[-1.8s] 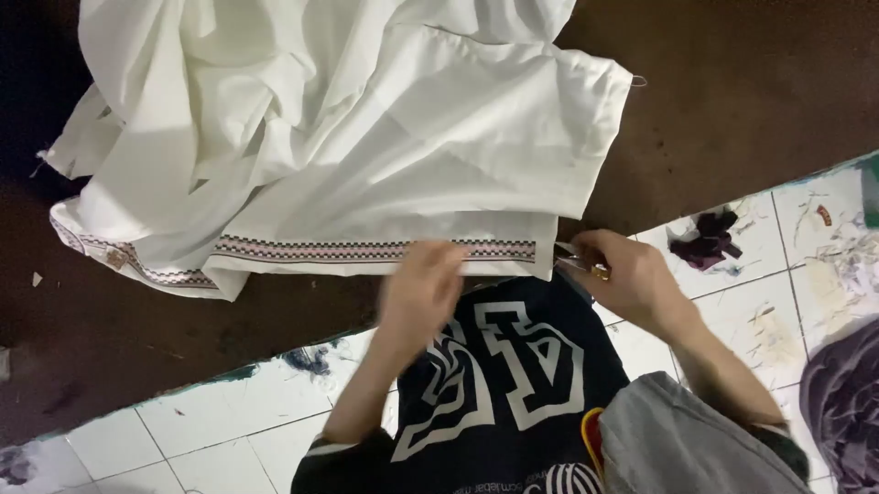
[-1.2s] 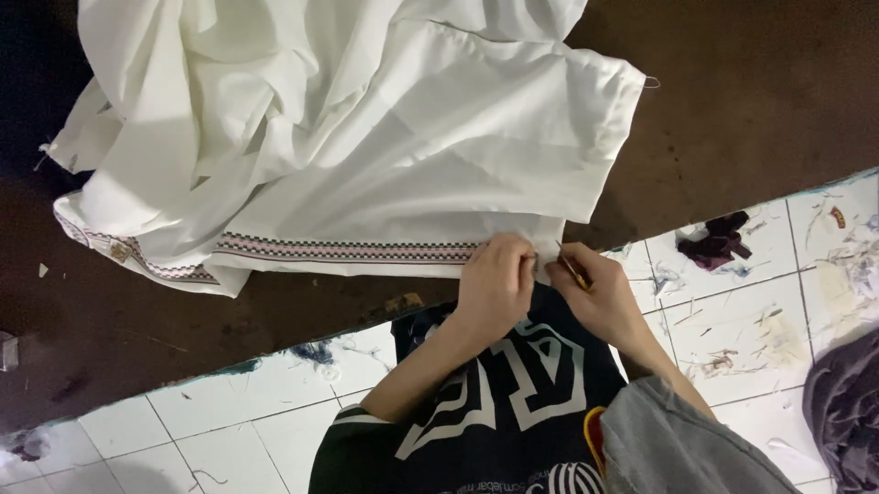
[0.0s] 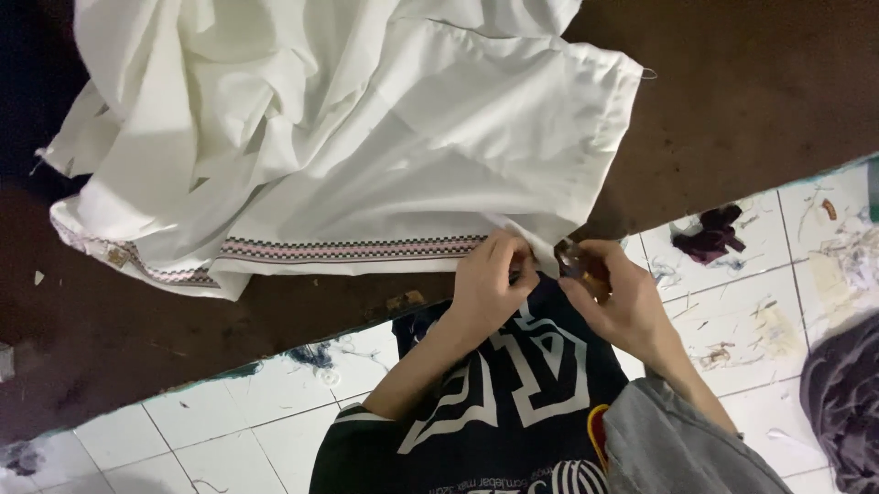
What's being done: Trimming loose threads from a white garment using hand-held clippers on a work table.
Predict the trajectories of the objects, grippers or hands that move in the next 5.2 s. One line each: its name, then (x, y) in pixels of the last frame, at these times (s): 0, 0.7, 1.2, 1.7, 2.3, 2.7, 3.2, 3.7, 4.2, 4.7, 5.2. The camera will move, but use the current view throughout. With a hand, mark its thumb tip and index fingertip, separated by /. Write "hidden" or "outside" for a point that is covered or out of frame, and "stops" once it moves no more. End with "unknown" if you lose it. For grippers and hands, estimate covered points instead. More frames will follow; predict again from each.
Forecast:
metal thread clippers: (580, 268) (554, 263) (557, 269) (619, 261) (572, 268) (580, 258) (567, 262) (582, 264) (626, 248) (616, 268) (585, 258)
left hand: (524, 255)/(526, 255) (529, 250)/(529, 252) (529, 250)/(529, 256) (609, 325)/(601, 328) (529, 253)/(534, 254) (525, 248)/(529, 249) (524, 250)/(531, 254) (561, 282)/(550, 264) (548, 267)/(555, 247) (518, 249)/(536, 247) (518, 246)/(520, 241)
right hand: (565, 283)/(580, 253) (562, 275)/(570, 271) (569, 285)/(576, 278) (608, 268)/(621, 244) (544, 268)/(562, 243) (563, 271)/(585, 246) (570, 280)/(571, 264) (555, 266)/(562, 239) (608, 246)/(610, 243) (590, 282)/(601, 259) (546, 254)/(550, 234)

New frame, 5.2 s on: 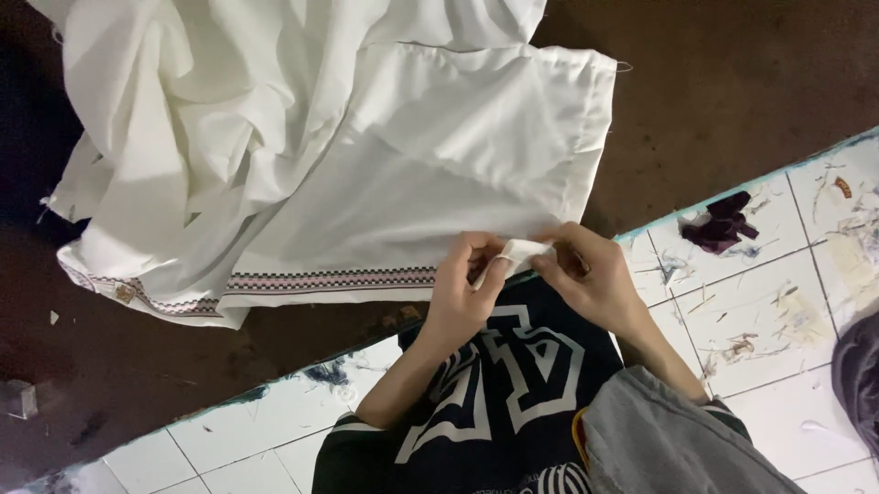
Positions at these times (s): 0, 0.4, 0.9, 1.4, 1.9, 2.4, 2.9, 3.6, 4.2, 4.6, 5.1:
white garment with patterned trim: (339, 161) (335, 162) (337, 161) (338, 160) (331, 160) (330, 151) (302, 149) (290, 180) (273, 186) (275, 186) (281, 182)
metal thread clippers: (574, 261) (568, 259) (557, 244) (540, 266) (633, 210) (593, 104) (595, 245) (524, 269) (502, 265) (527, 248) (556, 249)
left hand: (502, 254)/(505, 248) (502, 261)/(515, 244) (494, 248)/(497, 253) (484, 235)/(492, 241) (529, 310)/(516, 325) (455, 271)/(453, 273) (522, 257)/(535, 204) (452, 241)/(468, 225) (444, 258)/(451, 233) (450, 261)/(448, 249) (423, 246)/(422, 239)
right hand: (534, 259)/(536, 239) (532, 252)/(526, 265) (530, 242)/(532, 241) (542, 277)/(547, 260) (615, 208)/(624, 179) (574, 112)/(592, 85) (546, 252)/(545, 231) (520, 286)/(524, 262) (497, 280)/(501, 261) (482, 263)/(484, 217) (518, 246)/(510, 243)

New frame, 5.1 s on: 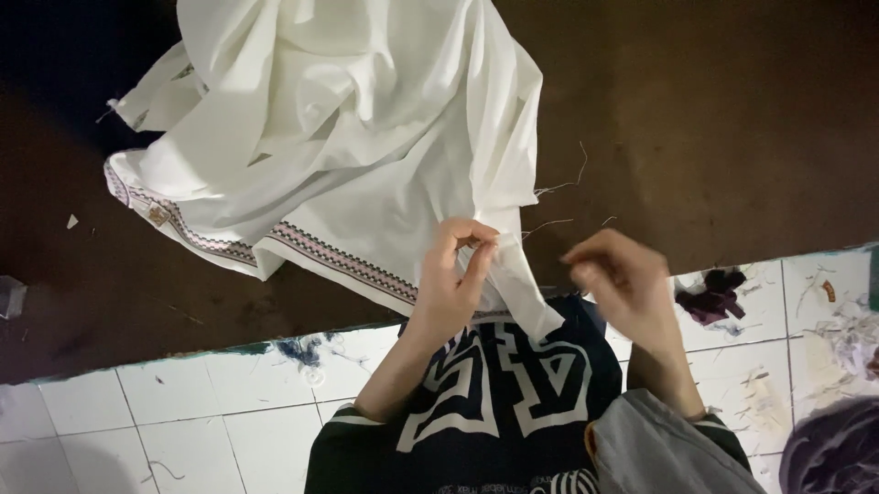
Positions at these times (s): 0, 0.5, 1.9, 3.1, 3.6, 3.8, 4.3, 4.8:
metal thread clippers: (611, 274) (667, 237) (533, 270) (543, 211) (579, 262) (565, 249) (546, 248) (533, 269)
left hand: (489, 241)/(489, 235) (455, 249)/(480, 250) (491, 252)/(501, 251) (419, 250)/(419, 242) (511, 262)/(502, 236) (482, 246)/(493, 247) (455, 243)/(429, 232) (499, 258)/(492, 233)
right hand: (574, 263)/(566, 259) (646, 219)/(636, 244) (528, 277)/(533, 264) (531, 205)/(529, 197) (543, 246)/(539, 238) (530, 233)/(520, 204) (508, 234)/(504, 232) (505, 258)/(501, 259)

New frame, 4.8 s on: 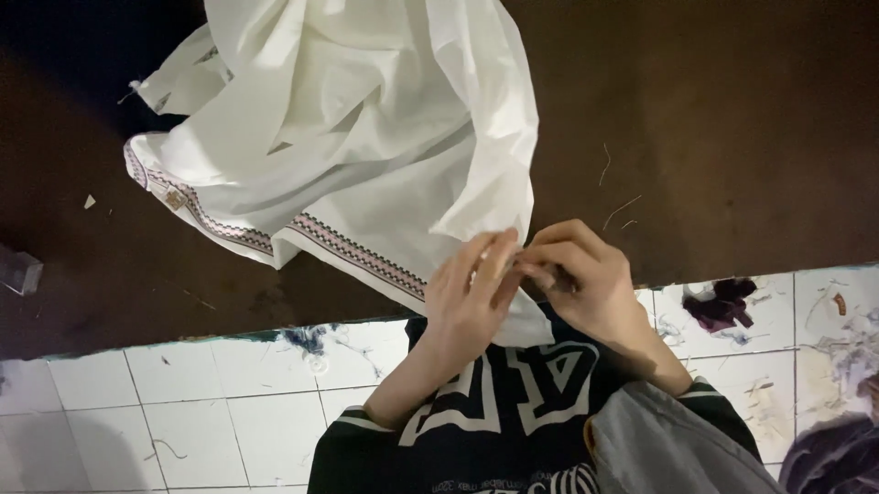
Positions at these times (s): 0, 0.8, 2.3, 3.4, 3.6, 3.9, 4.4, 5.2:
metal thread clippers: (555, 274) (537, 273) (542, 269) (542, 276) (543, 271) (555, 276) (530, 285) (565, 288)
left hand: (520, 261)/(516, 236) (488, 247)/(489, 249) (483, 265)/(489, 268) (496, 256)/(496, 255) (488, 253)/(490, 251) (488, 255)/(491, 256) (494, 263)/(498, 263) (511, 265)/(524, 256)
right hand: (527, 262)/(523, 262) (530, 287)/(536, 266) (529, 286)/(534, 267) (513, 289)/(536, 252) (521, 275)/(525, 260) (530, 285)/(545, 255) (523, 297)/(529, 281) (539, 280)/(537, 273)

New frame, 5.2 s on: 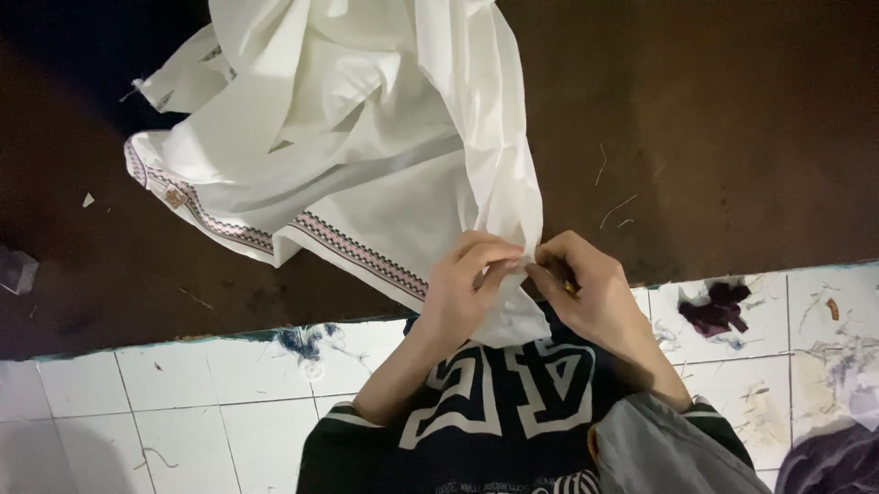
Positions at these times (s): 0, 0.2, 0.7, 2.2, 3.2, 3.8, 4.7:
metal thread clippers: (563, 280) (566, 273) (543, 272) (479, 303) (515, 269) (493, 287) (527, 267)
left hand: (510, 257)/(522, 248) (505, 259)/(520, 246) (472, 250)/(476, 259) (365, 250)/(365, 244) (443, 249)/(450, 250) (452, 255)/(456, 263) (465, 259)/(462, 240)
right hand: (537, 273)/(535, 266) (537, 265)/(537, 261) (519, 266)/(520, 252) (483, 313)/(449, 265) (508, 278)/(493, 233) (494, 296)/(497, 285) (519, 281)/(531, 264)

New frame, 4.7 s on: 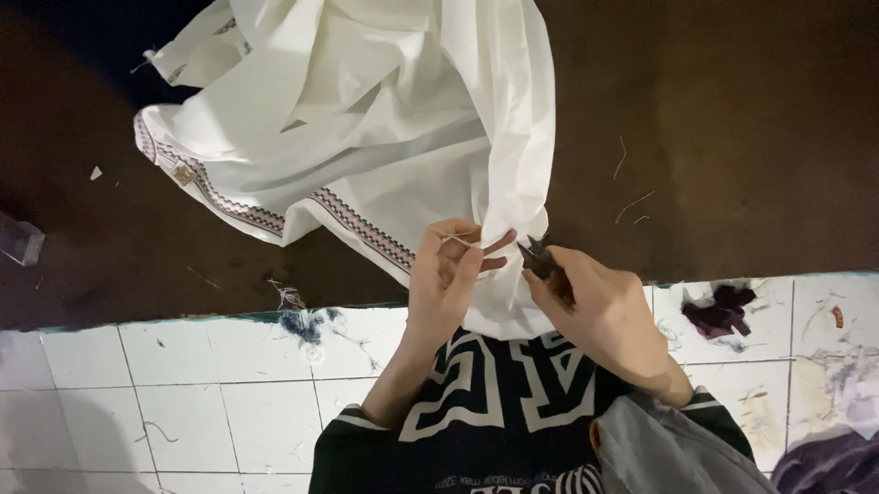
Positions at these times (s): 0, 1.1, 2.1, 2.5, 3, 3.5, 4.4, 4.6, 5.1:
metal thread clippers: (541, 262) (500, 268) (546, 246) (710, 269) (530, 222) (541, 226) (552, 220) (557, 220) (555, 228)
left hand: (480, 251)/(476, 231) (479, 251)/(475, 254) (447, 214)/(436, 214) (381, 201)/(393, 203) (391, 220)/(407, 206) (460, 251)/(479, 239) (428, 238)/(435, 239) (348, 285)/(357, 286) (507, 268)/(494, 231)
right hand: (532, 276)/(545, 259) (502, 281)/(507, 270) (561, 252)/(554, 244) (687, 265)/(683, 242) (502, 227)/(516, 259) (512, 225)/(514, 248) (528, 220)/(532, 246) (531, 218)/(533, 241) (525, 228)/(534, 257)

